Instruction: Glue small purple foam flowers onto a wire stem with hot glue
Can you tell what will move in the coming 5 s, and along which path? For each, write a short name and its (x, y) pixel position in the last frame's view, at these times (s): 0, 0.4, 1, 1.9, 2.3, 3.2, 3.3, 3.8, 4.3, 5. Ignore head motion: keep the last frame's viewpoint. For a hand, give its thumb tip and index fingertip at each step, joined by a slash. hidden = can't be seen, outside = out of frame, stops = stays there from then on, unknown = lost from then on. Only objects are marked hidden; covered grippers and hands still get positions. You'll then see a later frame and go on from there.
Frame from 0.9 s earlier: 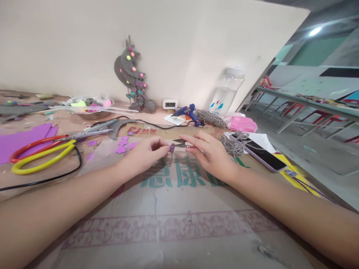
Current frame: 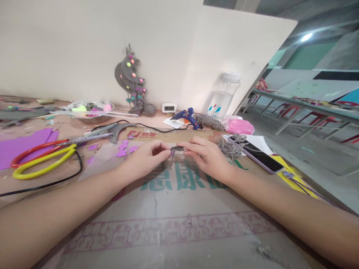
small pink thread snips: (183, 149) (187, 141) (183, 148) (184, 148) (184, 147) (185, 148) (184, 147) (185, 148) (185, 148) (188, 153)
right hand: (187, 151)/(177, 144) (190, 145)/(182, 135) (189, 150)/(179, 143) (188, 150)/(179, 144) (189, 150)/(180, 142) (190, 150)/(180, 143) (189, 150)/(181, 143) (190, 149)/(180, 142) (190, 150)/(180, 144) (178, 154)/(176, 154)

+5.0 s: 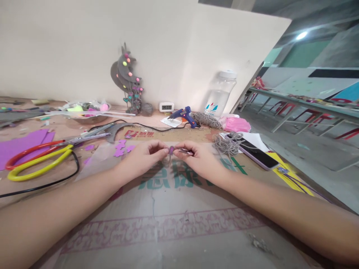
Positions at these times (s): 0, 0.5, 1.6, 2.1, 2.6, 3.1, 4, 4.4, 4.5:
small pink thread snips: (185, 152) (191, 151) (200, 140) (191, 151) (189, 151) (190, 138) (181, 148) stops
purple foam piece on gray string: (171, 150) (172, 148) (182, 139) (174, 148) (173, 148) (169, 147) (169, 152) stops
left hand: (170, 152)/(170, 154) (169, 149)/(173, 150) (148, 129)/(148, 137) (171, 149)/(171, 151) (172, 152)/(172, 155) (168, 147)/(167, 154) (166, 152)/(167, 156) stops
right hand: (175, 152)/(173, 153) (177, 148)/(175, 151) (186, 139)/(185, 143) (177, 149)/(176, 151) (176, 151)/(173, 152) (191, 142)/(182, 133) (184, 150)/(179, 145) stops

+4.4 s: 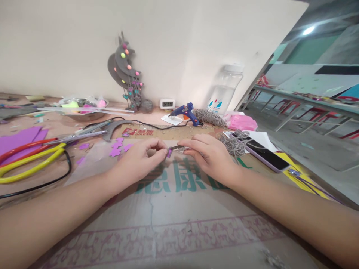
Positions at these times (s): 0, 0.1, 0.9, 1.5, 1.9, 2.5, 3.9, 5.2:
small pink thread snips: (182, 149) (182, 149) (183, 148) (183, 148) (182, 148) (183, 148) (194, 136) (194, 136)
purple foam piece on gray string: (169, 153) (169, 153) (169, 151) (170, 154) (169, 153) (170, 153) (173, 147) (171, 153)
left hand: (166, 152)/(167, 158) (166, 153)/(166, 158) (166, 150)/(165, 156) (167, 152)/(166, 159) (167, 151)/(166, 158) (168, 152)/(167, 158) (176, 162)/(174, 140) (168, 145)/(171, 143)
right hand: (187, 151)/(180, 145) (187, 150)/(179, 144) (187, 150)/(181, 143) (187, 151)/(179, 144) (187, 150)/(179, 144) (187, 150)/(179, 144) (176, 150)/(175, 156) (177, 154)/(176, 159)

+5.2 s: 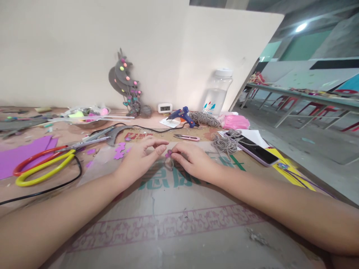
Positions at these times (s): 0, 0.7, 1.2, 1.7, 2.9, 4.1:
purple foam piece on gray string: (169, 153) (170, 155) (171, 150) (170, 145) (171, 151) (167, 143)
left hand: (165, 146)/(168, 145) (169, 153)/(168, 158) (167, 152)/(167, 157) (165, 148)/(166, 153) (169, 156)/(170, 157) (165, 147)/(167, 151)
right hand: (173, 154)/(174, 159) (173, 153)/(173, 157) (173, 150)/(170, 144) (177, 143)/(171, 146) (171, 150)/(173, 152) (186, 122)/(185, 115)

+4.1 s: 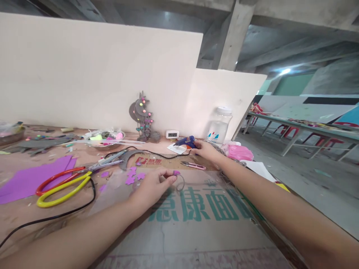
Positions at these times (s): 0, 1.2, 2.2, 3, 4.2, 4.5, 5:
purple foam piece on gray string: (176, 173) (174, 170) (170, 166) (173, 167) stops
blue hot glue gun: (187, 142) (210, 158) (208, 177) (203, 183) stops
left hand: (175, 177)/(176, 181) (173, 174)/(172, 179) stops
right hand: (192, 151)/(191, 144) (202, 161)/(203, 165) (200, 181)/(202, 181) (196, 190)/(198, 184) (195, 188)/(198, 183) stops

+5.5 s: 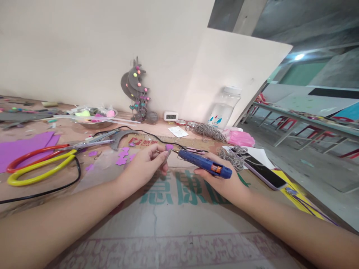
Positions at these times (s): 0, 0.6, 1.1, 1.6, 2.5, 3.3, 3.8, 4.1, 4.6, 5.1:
purple foam piece on gray string: (169, 147) (169, 147) (169, 147) (170, 149) (168, 146) (173, 152) (173, 153) (175, 155) stops
blue hot glue gun: (204, 163) (204, 161) (205, 161) (219, 139) (189, 126) stops
left hand: (170, 152)/(167, 158) (171, 152)/(167, 158) (171, 152)/(167, 158) (173, 153)/(169, 158) (168, 150)/(165, 158) (171, 156)/(169, 163) (173, 158)/(171, 163) (173, 160)/(172, 167) (175, 160)/(176, 157) (173, 161)/(176, 160)
right hand: (195, 170)/(198, 165) (195, 168)/(200, 163) (196, 167)/(200, 164) (213, 145)/(205, 154) (195, 126)/(202, 117) (180, 157)/(182, 156) (175, 161)/(176, 160) (175, 161)/(174, 158) (174, 161)/(175, 162) (173, 161)/(173, 162)

